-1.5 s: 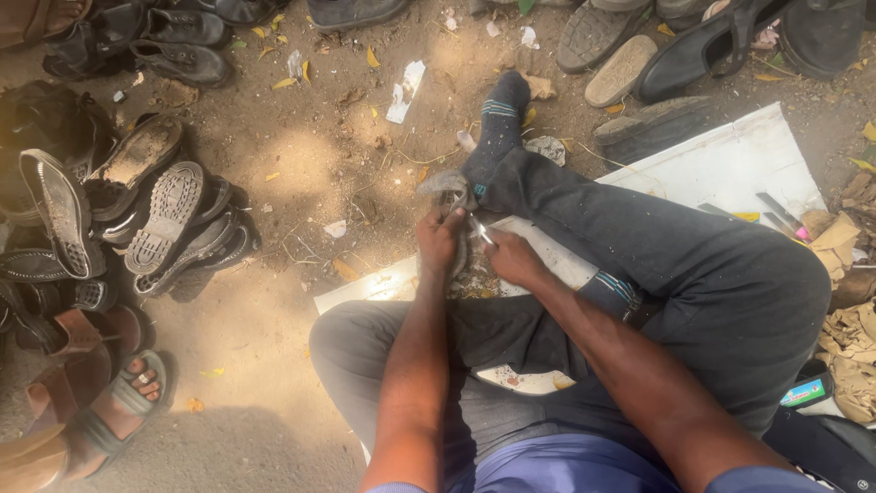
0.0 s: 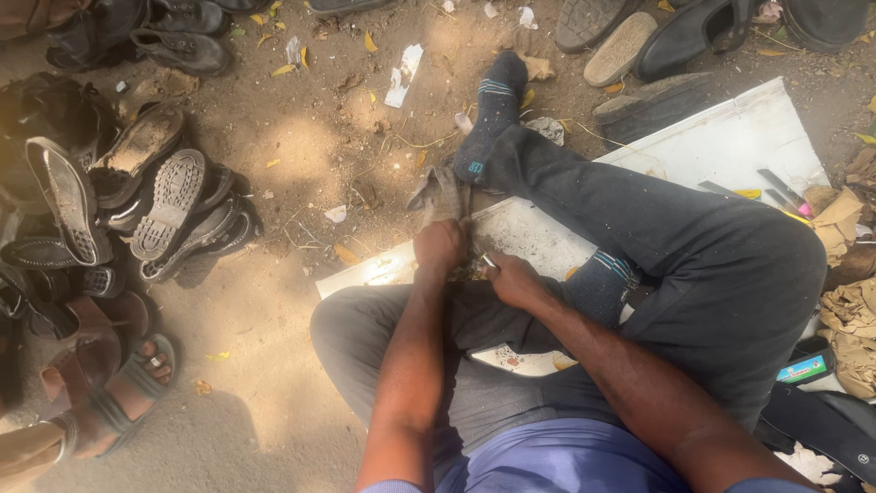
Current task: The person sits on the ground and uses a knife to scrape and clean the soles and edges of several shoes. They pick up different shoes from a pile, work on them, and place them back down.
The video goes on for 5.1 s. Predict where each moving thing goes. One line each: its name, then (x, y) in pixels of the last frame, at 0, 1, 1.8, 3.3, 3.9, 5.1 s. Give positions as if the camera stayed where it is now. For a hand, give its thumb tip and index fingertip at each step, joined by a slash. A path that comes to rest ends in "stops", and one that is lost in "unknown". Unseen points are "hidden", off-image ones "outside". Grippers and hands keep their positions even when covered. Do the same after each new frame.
knife: (487, 260) (506, 268) (507, 279) (494, 230) (462, 213) hidden
worn shoe with tan sole: (443, 205) (454, 216) (459, 214) (459, 223) (442, 211) (459, 230)
left hand: (472, 228)/(461, 235) (476, 203)/(477, 232) (478, 202)/(481, 226) (443, 209)/(422, 194) (445, 199)/(444, 211) (473, 242)/(470, 248)
right hand: (487, 264)/(489, 263) (509, 285)/(511, 282) (508, 288)/(513, 292) (507, 259)/(510, 239) (472, 225)/(468, 206) (506, 266)/(496, 252)

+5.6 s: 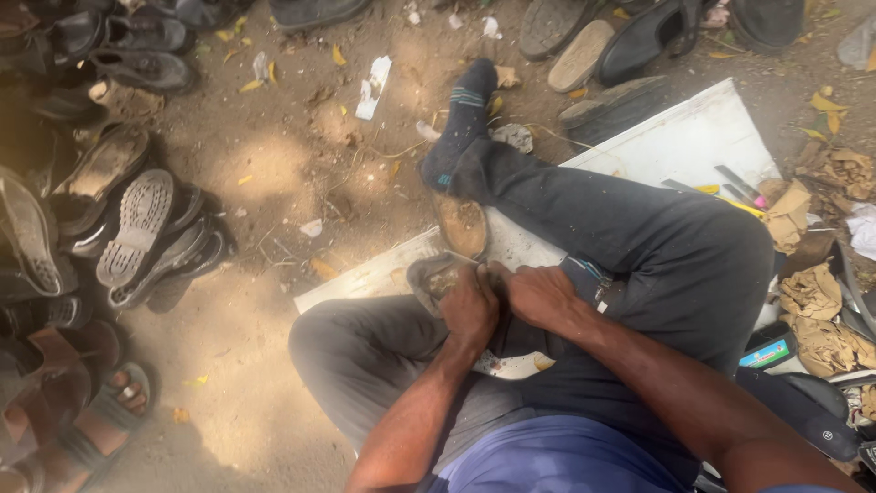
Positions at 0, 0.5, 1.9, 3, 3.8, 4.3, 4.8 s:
knife: hidden (513, 278) (531, 246) hidden (495, 282) (503, 290) (500, 293)
worn shoe with tan sole: (458, 246) (473, 243) (430, 236) (155, 207) stops
black lace-up shoe: hidden outside outside outside (395, 187) (382, 232) (414, 246)
left hand: (480, 272)/(476, 274) (463, 245)/(461, 245) (418, 255)/(418, 276) outside (421, 206)/(414, 202) (367, 222)/(362, 211) (401, 249)/(388, 242)
right hand: (510, 285)/(498, 266) (548, 305)/(536, 285) (549, 267)/(538, 243) (506, 271)/(501, 267) (503, 294)/(493, 272) (507, 302)/(503, 281) (505, 306)/(503, 284)

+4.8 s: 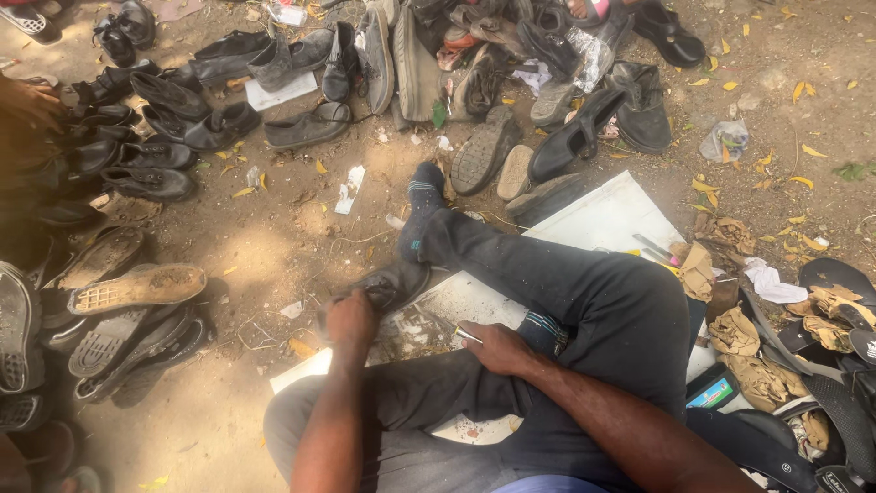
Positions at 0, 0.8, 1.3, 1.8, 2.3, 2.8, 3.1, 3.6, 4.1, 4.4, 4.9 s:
knife: (460, 331) (429, 327) (446, 258) (403, 283) (412, 303) (412, 312) (417, 304) (405, 301) (417, 355) (449, 333) (467, 325)
black lace-up shoe: (381, 290) (404, 287) (400, 234) (392, 270) (392, 278) (389, 276) (392, 273) (398, 276) (404, 273) (403, 278) (434, 277)
left hand: (371, 305)/(358, 300) (409, 307)/(408, 304) (406, 268)/(403, 257) (395, 302)/(399, 294) (394, 310)/(399, 304) (397, 304)/(391, 304) (399, 299)/(399, 300) (400, 299)/(396, 300) (407, 304)/(401, 300) (400, 328)/(399, 320) (455, 319)/(452, 315)
right hand: (465, 341)/(462, 324) (454, 352)/(449, 328) (468, 281)/(466, 262) (425, 306)/(424, 289) (435, 325)/(435, 305) (424, 325)/(422, 307) (425, 314)/(425, 306) (419, 316)/(420, 328) (434, 373)/(436, 376) (462, 358)/(464, 368) (477, 350)/(482, 358)

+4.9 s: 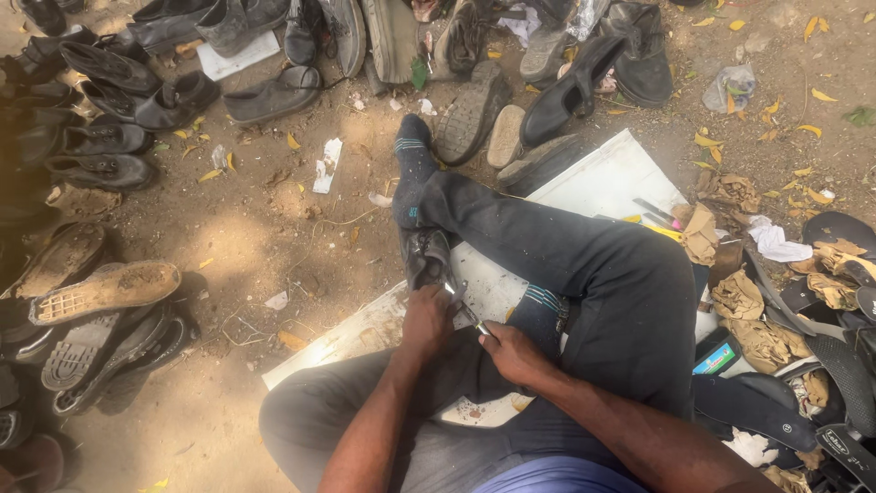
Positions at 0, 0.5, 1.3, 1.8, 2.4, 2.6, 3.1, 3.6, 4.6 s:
knife: (467, 311) (466, 345) (435, 354) (429, 357) (452, 295) (439, 282) (430, 262) (406, 270) (416, 298)
black lace-up shoe: (430, 266) (435, 266) (430, 275) (378, 250) (358, 255) (358, 254) (362, 252) (362, 246) (365, 277)
left hand: (454, 306)/(450, 301) (459, 294)/(451, 298) (423, 314)/(427, 307) (427, 268)/(427, 265) (411, 258)/(411, 253) (411, 252)/(412, 247) (410, 252)/(413, 253) (378, 245)/(378, 244) (390, 263)/(387, 262)
right hand: (479, 336)/(484, 343) (462, 353)/(462, 357) (446, 374)/(449, 382) (444, 377)/(448, 385) (463, 315)/(469, 319) (448, 299)/(453, 302) (437, 273)/(442, 287) (411, 287)/(413, 288) (420, 308)/(424, 313)

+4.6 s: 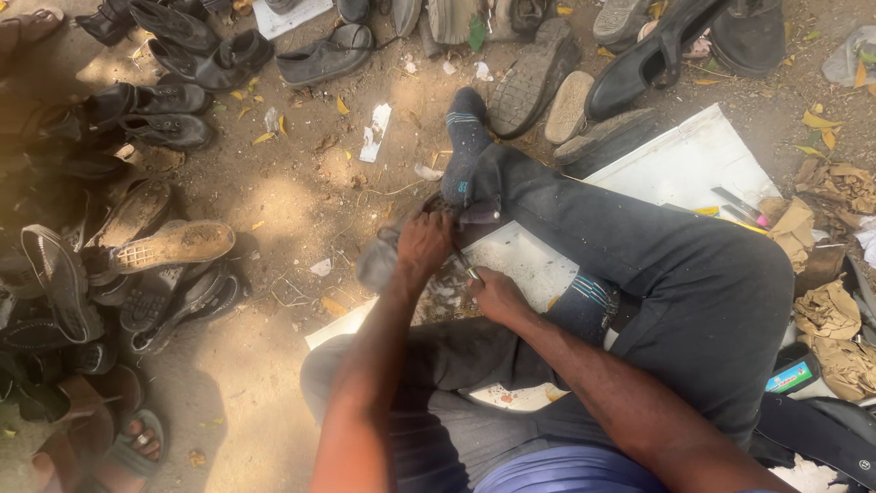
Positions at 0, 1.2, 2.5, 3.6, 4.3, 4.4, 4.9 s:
knife: (468, 268) (458, 233) (465, 318) (502, 292) (489, 305) (483, 302) (473, 304)
black lace-up shoe: (418, 242) (433, 253) (435, 239) (459, 243) (460, 247) (462, 243) (450, 250)
left hand: (445, 231)/(441, 228) (446, 223)/(447, 220) (458, 253)/(427, 250) (479, 246)/(471, 267) (458, 246)/(455, 255) (454, 245)/(448, 256) (429, 263)/(421, 265)
right hand: (471, 279)/(475, 284) (463, 242)/(467, 252) (476, 334)/(486, 345) (503, 298)/(508, 312) (485, 311)/(482, 320) (477, 314)/(473, 319) (474, 319)/(477, 331)

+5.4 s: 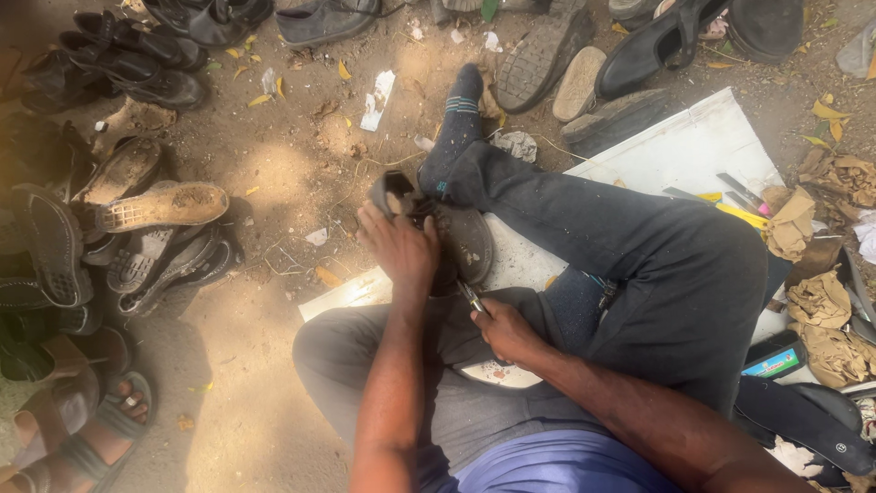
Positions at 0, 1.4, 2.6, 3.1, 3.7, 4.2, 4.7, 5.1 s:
knife: (471, 297) (475, 242) (502, 238) (500, 260) (492, 260) (491, 269) stops
black lace-up shoe: (445, 238) (448, 242) (458, 244) stops
left hand: (426, 227)/(398, 204) (432, 208)/(417, 201) (437, 205)/(422, 200) stops
right hand: (474, 314)/(478, 324) (479, 253)/(480, 245) (517, 266)/(508, 246) (517, 280)/(511, 265) (511, 284)/(503, 265) (507, 290)/(499, 266) stops

